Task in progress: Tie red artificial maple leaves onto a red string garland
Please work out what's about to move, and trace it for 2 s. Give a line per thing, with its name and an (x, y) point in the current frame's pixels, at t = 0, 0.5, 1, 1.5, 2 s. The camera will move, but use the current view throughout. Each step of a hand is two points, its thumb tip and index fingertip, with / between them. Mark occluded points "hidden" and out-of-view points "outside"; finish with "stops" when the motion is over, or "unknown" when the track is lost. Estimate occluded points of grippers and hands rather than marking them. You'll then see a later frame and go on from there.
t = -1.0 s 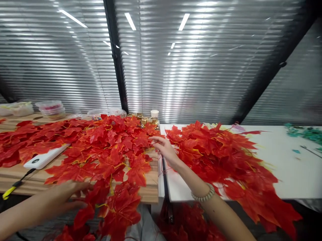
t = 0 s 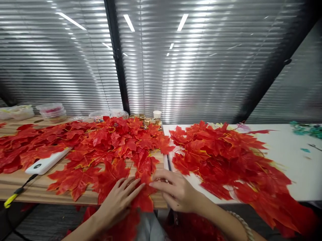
red string garland with maple leaves: (138, 197) (132, 214) (128, 206) (126, 197) (130, 199)
left hand: (131, 202)/(145, 184) (143, 204)/(149, 177) (129, 176)/(133, 160) (129, 165)/(129, 158) (126, 171)/(132, 160)
right hand: (165, 188)/(151, 187) (155, 185)/(147, 178) (172, 145)/(166, 152) (191, 90)/(185, 109) (198, 92)/(195, 105)

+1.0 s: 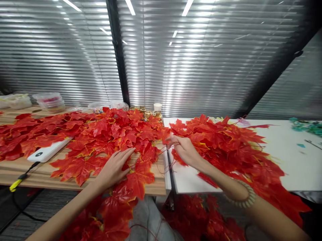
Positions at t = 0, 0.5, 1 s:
red string garland with maple leaves: (128, 193) (127, 184) (130, 186)
left hand: (129, 165)/(133, 151) (129, 156)/(129, 149) (126, 161)/(132, 151)
right hand: (172, 137)/(166, 143) (195, 78)/(188, 100) (202, 81)/(198, 96)

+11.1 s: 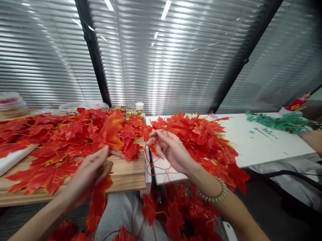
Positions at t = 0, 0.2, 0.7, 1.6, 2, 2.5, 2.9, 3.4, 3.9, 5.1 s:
red string garland with maple leaves: (153, 204) (155, 210) (154, 227) (141, 224) (143, 213) (136, 209) (143, 204) (143, 205) (143, 202) (147, 204)
red maple leaf sprig with yellow stem: (107, 144) (135, 152) (131, 143) (134, 95) (133, 108) (116, 164) (131, 162) (126, 164) (132, 162) (125, 163)
left hand: (118, 148)/(116, 165) (149, 157)/(146, 161) (147, 146)/(146, 154) (152, 98)/(154, 108) (144, 113)/(142, 122) (136, 173)/(133, 181) (142, 177)/(134, 198) (139, 176)/(137, 189) (141, 174)/(142, 185) (130, 176)/(136, 186)
right hand: (157, 131)/(152, 138) (160, 122)/(151, 127) (173, 94)/(163, 99) (133, 175)/(131, 169) (143, 175)/(135, 171) (134, 185)/(134, 201) (140, 187)/(139, 180) (137, 193)/(134, 180) (140, 188)/(142, 187) (149, 181)/(143, 179)

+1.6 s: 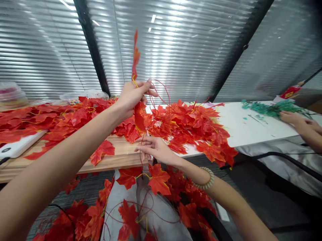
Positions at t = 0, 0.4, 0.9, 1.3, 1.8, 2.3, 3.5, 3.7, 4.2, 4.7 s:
red string garland with maple leaves: (146, 179) (147, 174) (141, 170) (147, 167) (146, 169) (147, 167) (150, 168) (151, 167) (147, 171) (149, 168)
red maple leaf sprig with yellow stem: (136, 77) (135, 92) (123, 139) (135, 138) (130, 141) (136, 140) (130, 140) (133, 141) (124, 141) (130, 142)
left hand: (152, 80)/(154, 90) (144, 97)/(143, 105) (140, 145)/(138, 152) (145, 148)/(139, 164) (142, 149)/(141, 160) (144, 148)/(145, 158) (135, 150)/(140, 158) (137, 150)/(140, 159) (136, 151)/(133, 154) (136, 151)/(136, 155)
right hand: (137, 147)/(135, 145) (147, 145)/(139, 145) (139, 155)/(140, 167) (144, 155)/(143, 151) (141, 161)/(139, 152) (144, 157)/(146, 157) (151, 152)/(146, 150) (149, 154)/(147, 152) (145, 156)/(144, 155) (143, 156)/(142, 154)

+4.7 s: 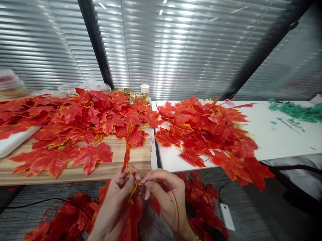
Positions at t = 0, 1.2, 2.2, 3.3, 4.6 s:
red maple leaf sprig with yellow stem: (129, 157) (136, 153) (141, 152) (141, 154) (142, 156)
left hand: (136, 174)/(136, 174) (143, 173)/(140, 176) (143, 172)/(145, 178) stops

